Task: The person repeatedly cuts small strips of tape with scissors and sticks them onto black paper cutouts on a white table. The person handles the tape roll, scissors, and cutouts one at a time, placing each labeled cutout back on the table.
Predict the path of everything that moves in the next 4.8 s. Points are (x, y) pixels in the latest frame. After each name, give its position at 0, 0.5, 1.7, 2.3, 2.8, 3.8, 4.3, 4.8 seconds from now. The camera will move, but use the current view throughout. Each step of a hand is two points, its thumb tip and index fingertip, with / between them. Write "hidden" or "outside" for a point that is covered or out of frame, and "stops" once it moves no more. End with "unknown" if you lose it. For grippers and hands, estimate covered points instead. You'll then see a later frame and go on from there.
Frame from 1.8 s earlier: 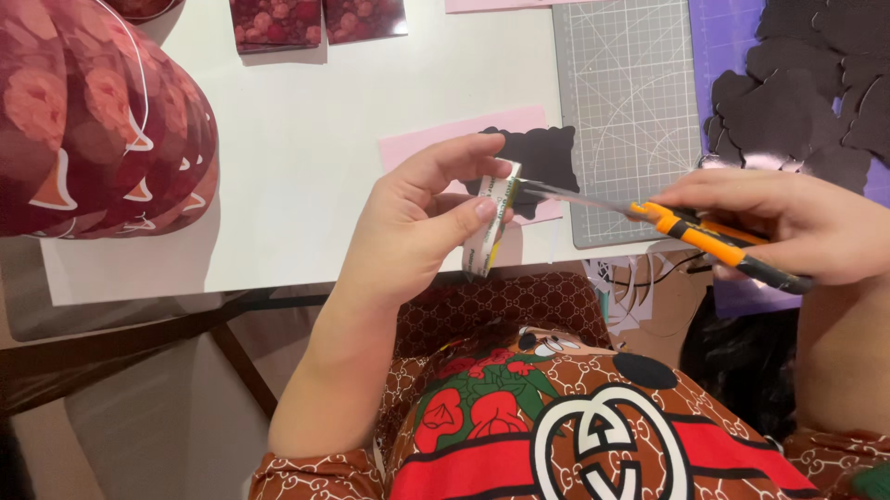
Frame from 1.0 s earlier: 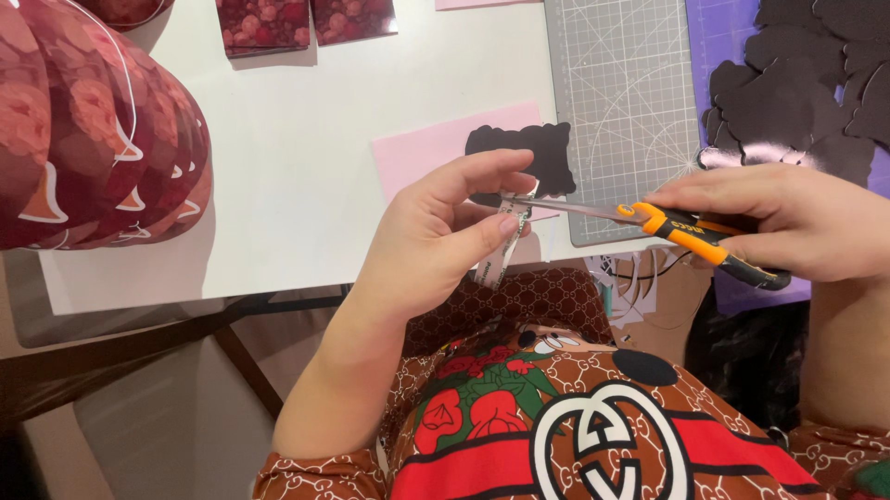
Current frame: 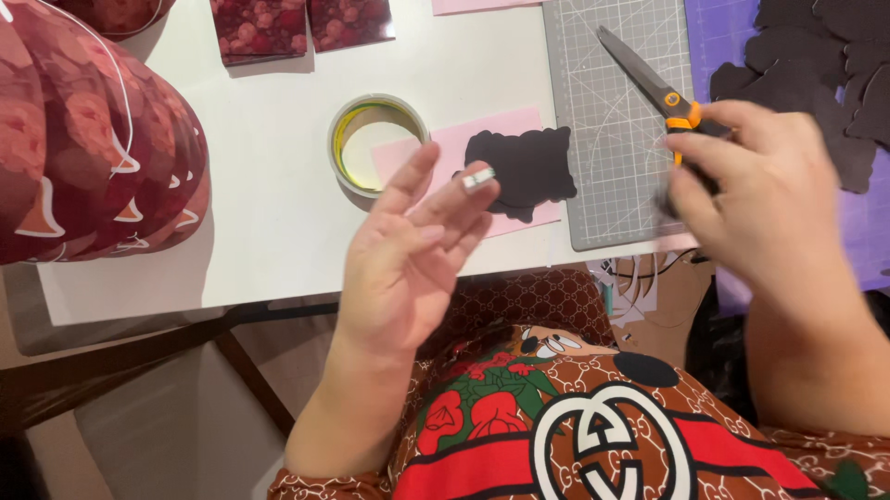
black paper cutout: (509, 175) (509, 175) (509, 175) (509, 175) (482, 172) (537, 162) hidden hidden
small strip of tape: (481, 178) (521, 199) (538, 222) (542, 175) (520, 164) (538, 160) hidden hidden
small strip of tape: hidden hidden hidden hidden hidden hidden (480, 167) (518, 153)
left hand: (444, 234)/(435, 153) (489, 246)/(480, 169) (521, 220)/(500, 170) (509, 213)/(509, 189) (515, 209)/(507, 197) (476, 233)/(456, 173) (450, 237)/(426, 156) (494, 229)/(463, 138)
right hand: (678, 166)/(672, 143) (533, 210)/(538, 207) (543, 234)/(545, 232) (553, 178)/(556, 169) (531, 170)/(533, 169) (572, 133)/(566, 125) outside (516, 172)/(521, 138)

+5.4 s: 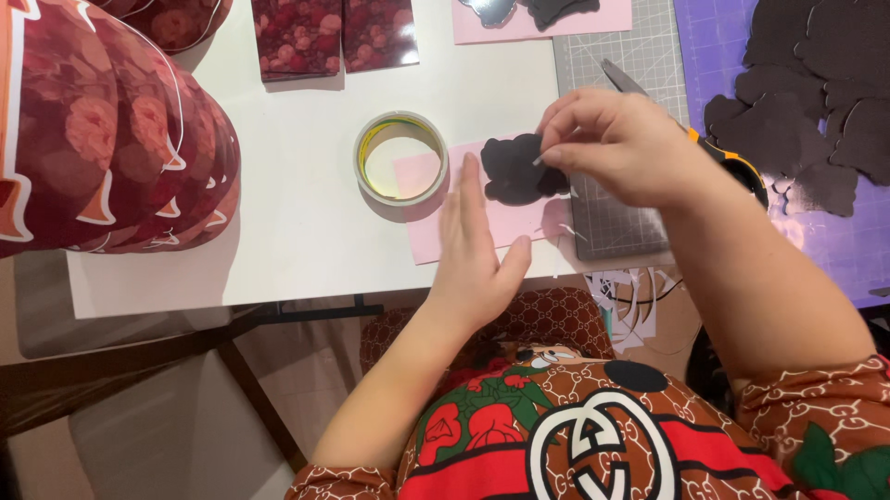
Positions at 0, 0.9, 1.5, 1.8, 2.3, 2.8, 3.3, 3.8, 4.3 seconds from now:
roll of tape: (400, 160) (400, 160) (400, 160) (400, 160) (400, 160) (400, 160) (400, 160) (414, 142) (469, 128)
orange and black scissors: (690, 139) (690, 139) (690, 139) (690, 139) (690, 139) (690, 139) (690, 139) (690, 139) (730, 101)
black paper cutout: (520, 169) (523, 167) (545, 148) outside outside outside outside stops
small strip of tape: (538, 160) (543, 169) (547, 175) outside outside outside outside stops
left hand: (521, 236)/(473, 162) (530, 243)/(514, 193) (533, 243)/(528, 183) (535, 245)/(529, 186) (534, 243)/(529, 189) (534, 246)/(530, 194) (523, 236)/(526, 190) (458, 187)/(438, 133) (460, 149)/(445, 74)
right hand: (549, 155)/(551, 155) (521, 174)/(526, 133) (562, 146)/(567, 150) outside outside outside (818, 43)/outside (816, 36)/outside (703, 210)/(713, 140)

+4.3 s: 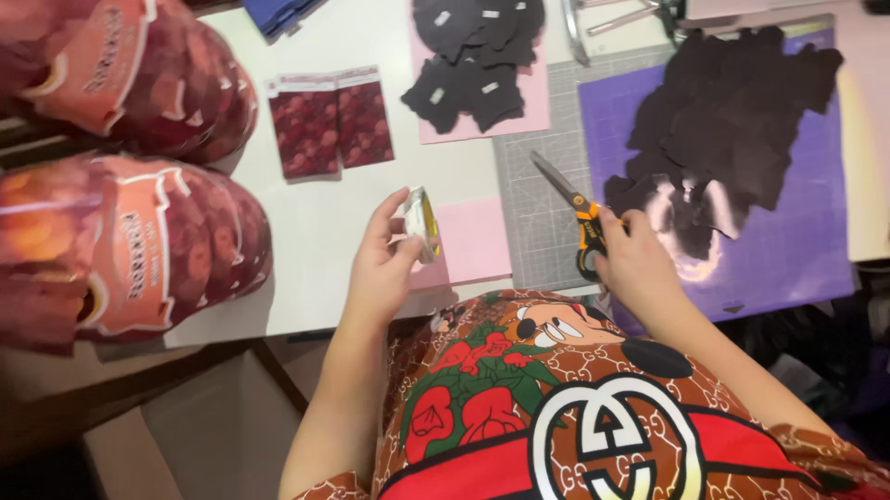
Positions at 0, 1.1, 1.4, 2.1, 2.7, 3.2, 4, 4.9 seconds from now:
roll of tape: (421, 225) (482, 262) (482, 264) (478, 274) (482, 276) (481, 277) (487, 258) (506, 279)
orange and black scissors: (587, 211) (553, 194) (558, 197) (560, 214) (558, 212) (591, 195) (575, 226) (528, 190)
left hand: (415, 242)/(403, 192) (474, 274)/(488, 212) (476, 274)/(489, 215) (479, 274)/(486, 214) (486, 276)/(497, 214) (484, 274)/(478, 180) (489, 266)/(432, 171) (502, 269)/(444, 176)
right hand: (601, 258)/(605, 209) (636, 285)/(584, 236) (638, 279)/(586, 239) (649, 294)/(592, 254) (641, 292)/(582, 253) (669, 277)/(620, 226) (665, 301)/(603, 267) (531, 257)/(538, 190)

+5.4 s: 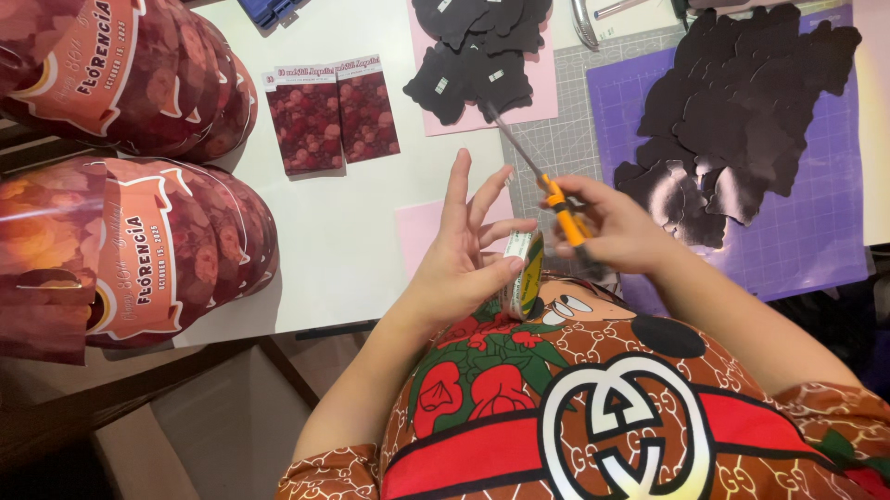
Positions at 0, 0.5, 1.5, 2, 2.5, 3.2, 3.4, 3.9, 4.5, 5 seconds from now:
roll of tape: (523, 274) (521, 273) (517, 275) (520, 276) (522, 275) (520, 267) (517, 265) (520, 270) (416, 261) (373, 254)
orange and black scissors: (553, 194) (656, 265) (640, 253) (637, 245) (640, 246) (651, 249) (639, 250) (635, 254) (608, 208) (592, 212)
small strip of tape: (510, 174) (488, 166) (485, 165) (490, 160) (501, 159) (500, 166) (491, 167) (498, 175) hidden hidden
left hand: (521, 267)/(459, 157) (524, 264)/(464, 159) (522, 264)/(469, 161) (530, 266)/(476, 154) (534, 267)/(494, 157) (526, 264)/(491, 162) (523, 259)/(482, 164) (528, 269)/(491, 172) (428, 269)/(407, 207) (492, 258)/(441, 174)
right hand: (558, 257)/(547, 189) (703, 311)/(630, 264) (690, 297)/(624, 243) (682, 283)/(613, 239) (684, 286)/(616, 243) (703, 282)/(627, 245) (681, 294)/(615, 247) (672, 297)/(612, 254) (614, 244)/(594, 188) (553, 234)/(549, 221)

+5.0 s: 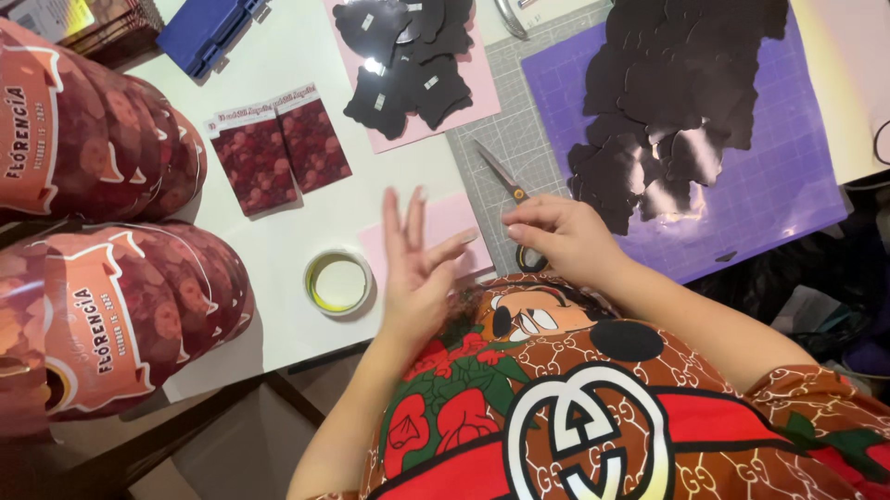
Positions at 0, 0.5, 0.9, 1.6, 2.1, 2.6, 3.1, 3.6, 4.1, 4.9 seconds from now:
black paper cutout: hidden (595, 181) (603, 177) (579, 204) (509, 157) (512, 162) (491, 170) (439, 84) stops
small strip of tape: hidden (513, 220) hidden hidden (541, 176) (516, 173) (494, 173) (440, 81) stops
small strip of tape: hidden hidden hidden hidden hidden hidden hidden (409, 171) (514, 177) (548, 130)
left hand: (452, 268)/(385, 195) (499, 263)/(482, 189) (495, 248)/(473, 177) (507, 160)/(521, 168) (502, 169)/(462, 138) (517, 186)/(455, 134) (497, 198)/(418, 145) (410, 208)/(364, 165) (497, 219)/(470, 150) (480, 212)/(437, 162)
right hand: (512, 233)/(506, 221) (520, 226)/(519, 217) (581, 195)/(600, 165) (585, 232)/(587, 167) (551, 181)/(554, 180) (519, 169)/(526, 176) (498, 167)/(522, 134) (453, 79)/(451, 72) (517, 178)/(520, 173) (631, 138)/(665, 50)

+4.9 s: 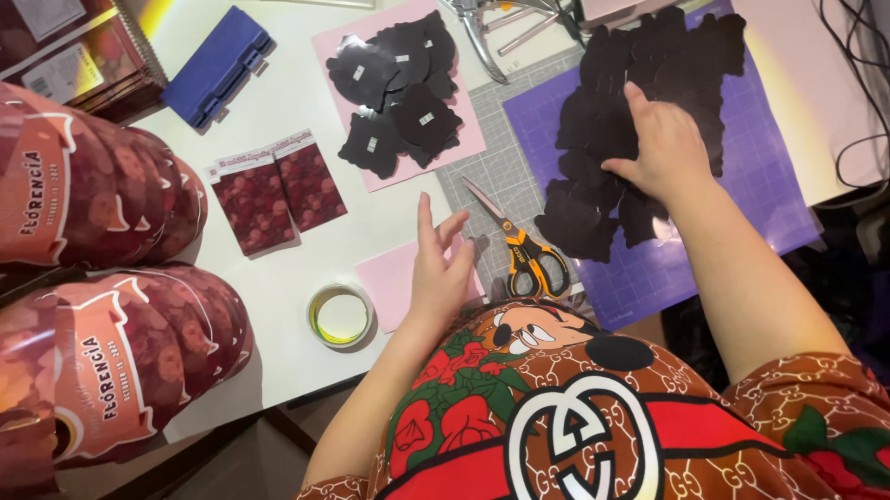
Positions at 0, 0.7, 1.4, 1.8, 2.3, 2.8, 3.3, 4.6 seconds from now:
black paper cutout: (573, 222) (531, 209) (491, 218) (473, 219) (482, 220) (439, 222) (391, 104) (394, 98)
black paper cutout: hidden hidden hidden hidden (453, 212) (389, 218) (394, 228) (430, 197)
small strip of tape: (527, 164) (554, 123) (523, 161) (482, 228) (482, 226) (434, 222) (388, 103) (392, 99)
left hand: (467, 243)/(425, 197) (515, 231)/(458, 178) (462, 234)/(411, 199) (457, 239)/(397, 203) (454, 240)/(397, 203) (376, 235)/(328, 217) (361, 239)/(326, 210) (420, 232)/(372, 198)
right hand: (607, 167)/(633, 87) (543, 184)/(560, 133) (510, 203)/(529, 169) (488, 230)/(491, 223) (469, 240)/(499, 199) (457, 220)/(455, 204) (397, 112)/(398, 111) (437, 197)/(446, 202)

